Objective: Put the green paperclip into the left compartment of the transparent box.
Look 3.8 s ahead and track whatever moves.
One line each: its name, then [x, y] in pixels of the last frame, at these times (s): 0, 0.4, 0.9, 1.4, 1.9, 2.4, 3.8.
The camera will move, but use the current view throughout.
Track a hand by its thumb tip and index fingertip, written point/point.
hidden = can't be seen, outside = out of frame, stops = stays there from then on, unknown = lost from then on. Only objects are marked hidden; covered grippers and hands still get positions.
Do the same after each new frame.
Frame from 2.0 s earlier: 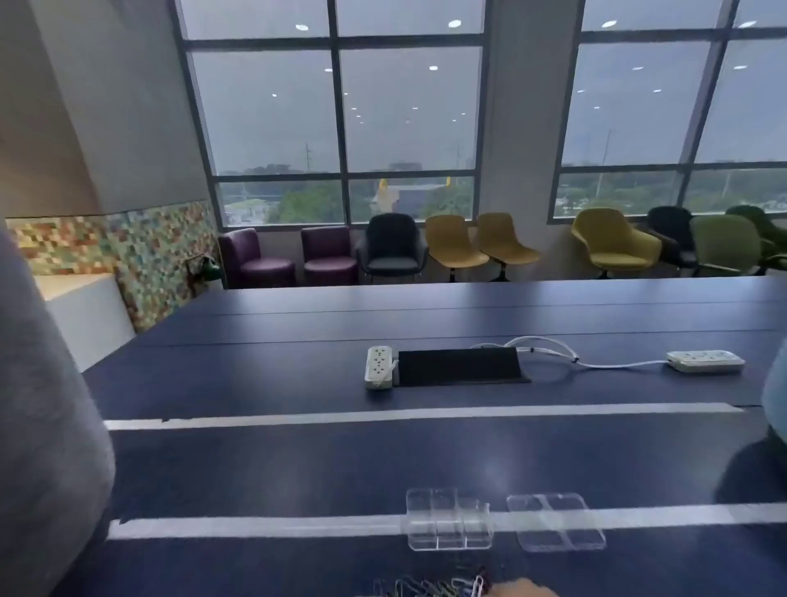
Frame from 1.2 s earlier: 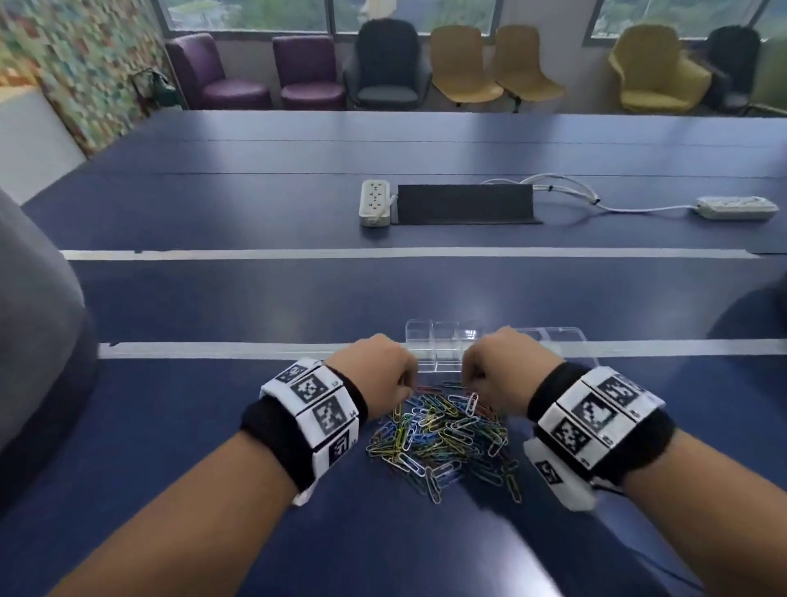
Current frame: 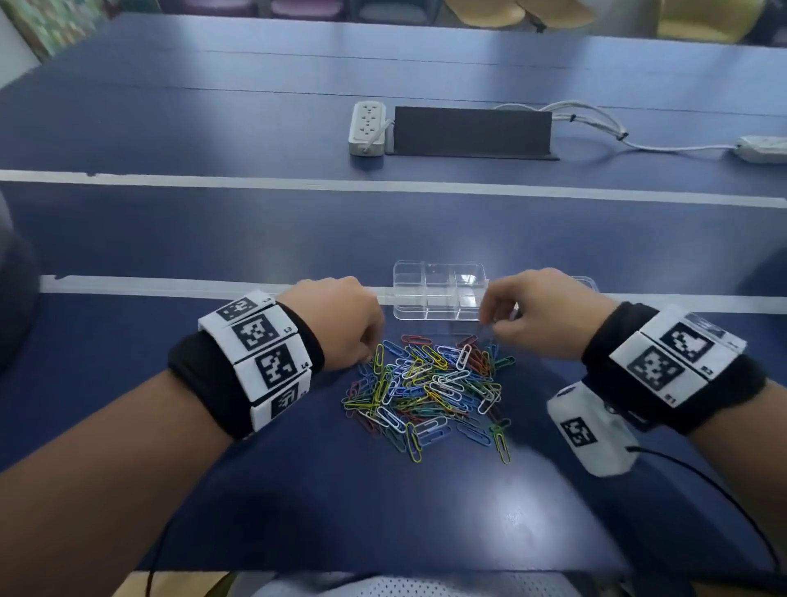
green paperclip: hidden hidden hidden [467, 301] [423, 287] [411, 301] hidden
green paperclip: hidden hidden [377, 353] [393, 320] [410, 288] [405, 301] hidden
left hand: [371, 346]/[375, 349] [373, 357]/[371, 355] [373, 346]/[387, 345] [385, 308]/[405, 303] [400, 280]/[409, 280] [393, 293]/[393, 293] [352, 385]/[355, 393]
right hand: [493, 320]/[475, 324] [502, 351]/[484, 354] [519, 337]/[488, 343] [482, 286]/[448, 301] [436, 280]/[413, 283] [415, 272]/[387, 263] [391, 369]/[382, 366]

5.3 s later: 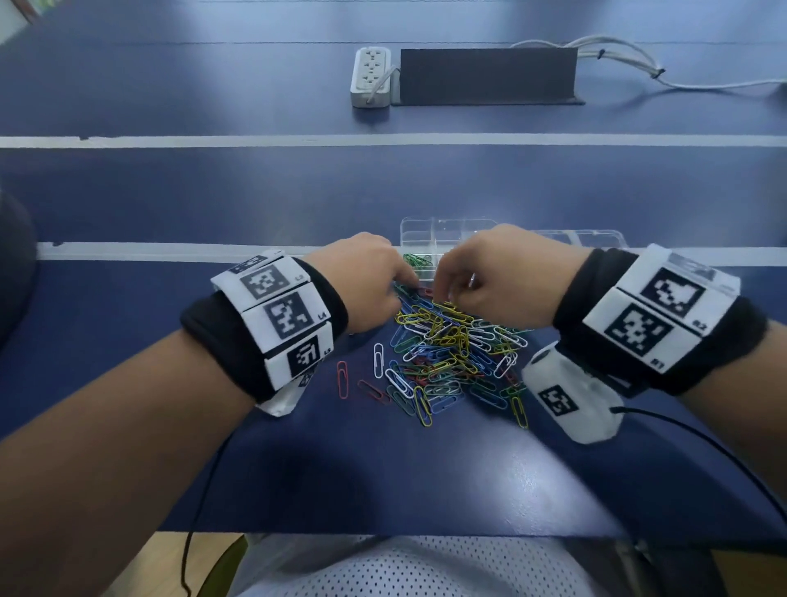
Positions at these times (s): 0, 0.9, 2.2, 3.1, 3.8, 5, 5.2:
left hand: [396, 285]/[434, 280] [375, 295]/[396, 298] [377, 319]/[389, 312] [399, 314]/[423, 323] [462, 383]/[449, 353] [417, 333]/[424, 353] [413, 332]/[426, 352]
right hand: [453, 284]/[425, 301] [411, 314]/[408, 322] [439, 290]/[426, 300] [476, 306]/[475, 314] [520, 327]/[517, 322] [504, 377]/[497, 383] [505, 381]/[503, 382]

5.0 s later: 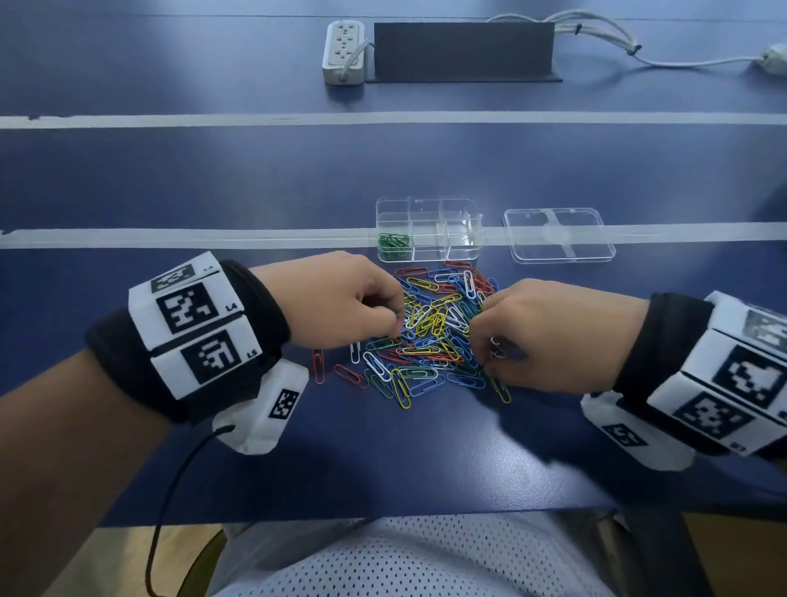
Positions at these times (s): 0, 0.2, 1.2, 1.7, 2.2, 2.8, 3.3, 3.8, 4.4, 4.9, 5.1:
green paperclip: hidden hidden hidden [406, 230] [418, 235] [432, 239] hidden hidden hidden hidden hidden
left hand: [392, 316]/[399, 336] [388, 315]/[401, 336] [390, 342]/[379, 333] [379, 320]/[360, 324] [394, 214]/[394, 219] [389, 222]/[414, 214] [351, 253]/[352, 243] [372, 228]/[364, 236] [390, 213]/[383, 210] [397, 360]/[392, 346] [381, 378]/[385, 360]
right hand: [480, 359]/[474, 364] [482, 362]/[480, 364] [451, 308]/[426, 330] [410, 200]/[379, 208] [423, 178]/[383, 170] [447, 194]/[414, 170] [431, 224]/[418, 238] [432, 226]/[424, 248] [395, 216]/[396, 219] [423, 376]/[426, 364] [408, 377]/[412, 368]

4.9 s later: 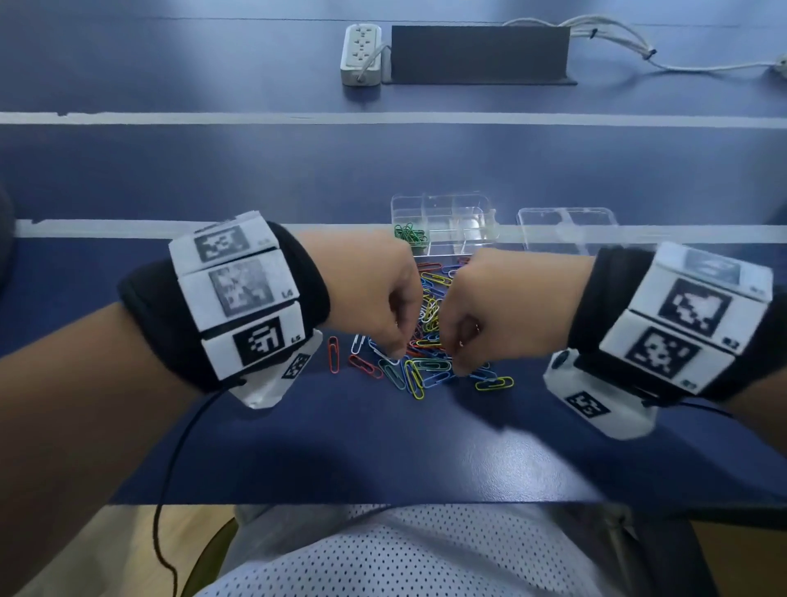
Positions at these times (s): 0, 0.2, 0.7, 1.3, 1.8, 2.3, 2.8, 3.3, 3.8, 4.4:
left hand: [412, 351]/[407, 338] [396, 369]/[400, 352] [399, 356]/[402, 343] [398, 354]/[390, 359] [410, 316]/[412, 330] [434, 269]/[437, 285] [483, 298]/[491, 300] [444, 283]/[456, 283] [483, 302]/[495, 293] [463, 266]/[454, 268]
right hand: [438, 367]/[441, 357] [423, 368]/[426, 360] [471, 310]/[436, 305] [461, 356]/[472, 353] [512, 332]/[525, 328] [519, 267]/[505, 278] [509, 300]/[511, 294] [469, 293]/[473, 294] [477, 288]/[488, 283] [479, 244]/[517, 273]

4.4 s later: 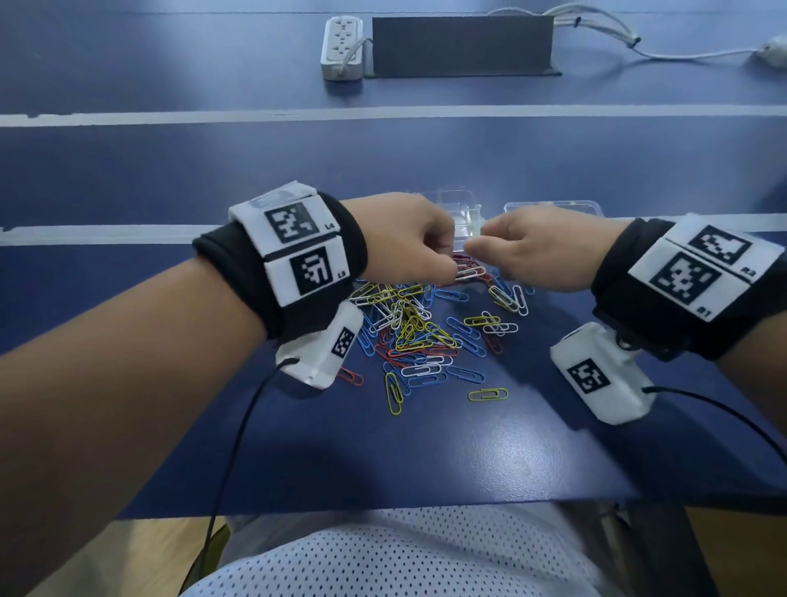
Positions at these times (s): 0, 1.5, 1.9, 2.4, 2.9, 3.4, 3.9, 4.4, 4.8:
blue paperclip: hidden hidden hidden hidden [398, 200] [411, 220] [424, 241] stops
left hand: [449, 264]/[440, 266] [375, 241]/[369, 244] [369, 262]/[371, 266] [356, 249]/[355, 260] [378, 208]/[381, 213] [404, 225]/[405, 223] [405, 212]/[406, 216] [410, 266]/[404, 267] [382, 273]/[379, 270]
right hand: [465, 240]/[504, 269] [396, 204]/[378, 211] [383, 220]/[387, 214] [386, 225]/[398, 218] [400, 197]/[403, 207] [430, 212]/[436, 225] [445, 238]/[441, 246] [438, 251]/[435, 260] [439, 268]/[443, 268]

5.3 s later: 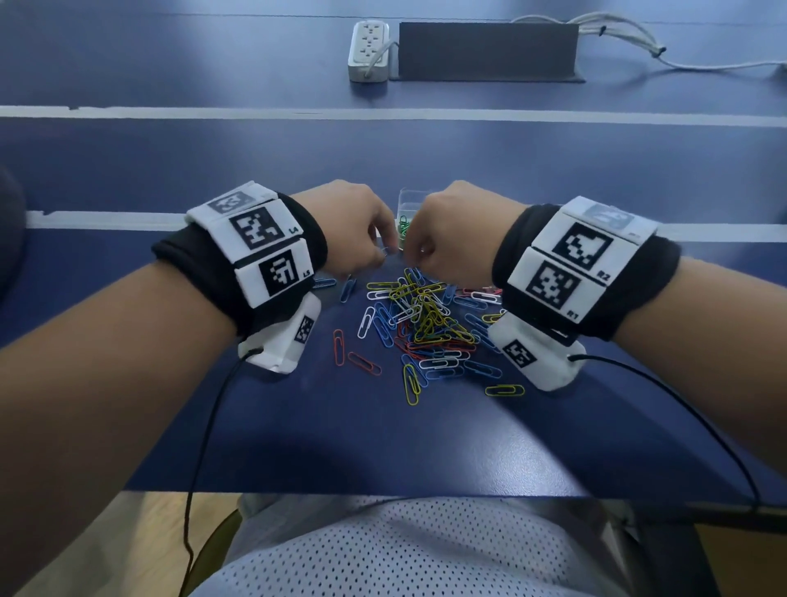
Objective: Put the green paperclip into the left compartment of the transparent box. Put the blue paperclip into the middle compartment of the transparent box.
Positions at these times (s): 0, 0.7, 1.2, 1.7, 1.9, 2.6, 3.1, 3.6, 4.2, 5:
blue paperclip: [323, 284] [323, 284] [323, 284] [323, 284] [327, 281] [338, 269] [341, 270] hidden hidden hidden
left hand: [380, 250]/[397, 257] [365, 293]/[340, 279] [354, 258]/[361, 261] [344, 263]/[327, 266] [340, 291]/[325, 275] [348, 300]/[340, 282] [339, 284]/[351, 286] [366, 267]/[352, 277] [356, 288]/[345, 288] [417, 203]/[433, 200]
right hand: [415, 249]/[404, 267] [402, 239]/[390, 247] [427, 241]/[421, 252] [419, 254]/[422, 255] [413, 259]/[428, 268] [458, 197]/[421, 204] [451, 248]/[427, 266] [436, 269]/[417, 277] [363, 320]/[363, 310] [458, 208]/[428, 194]

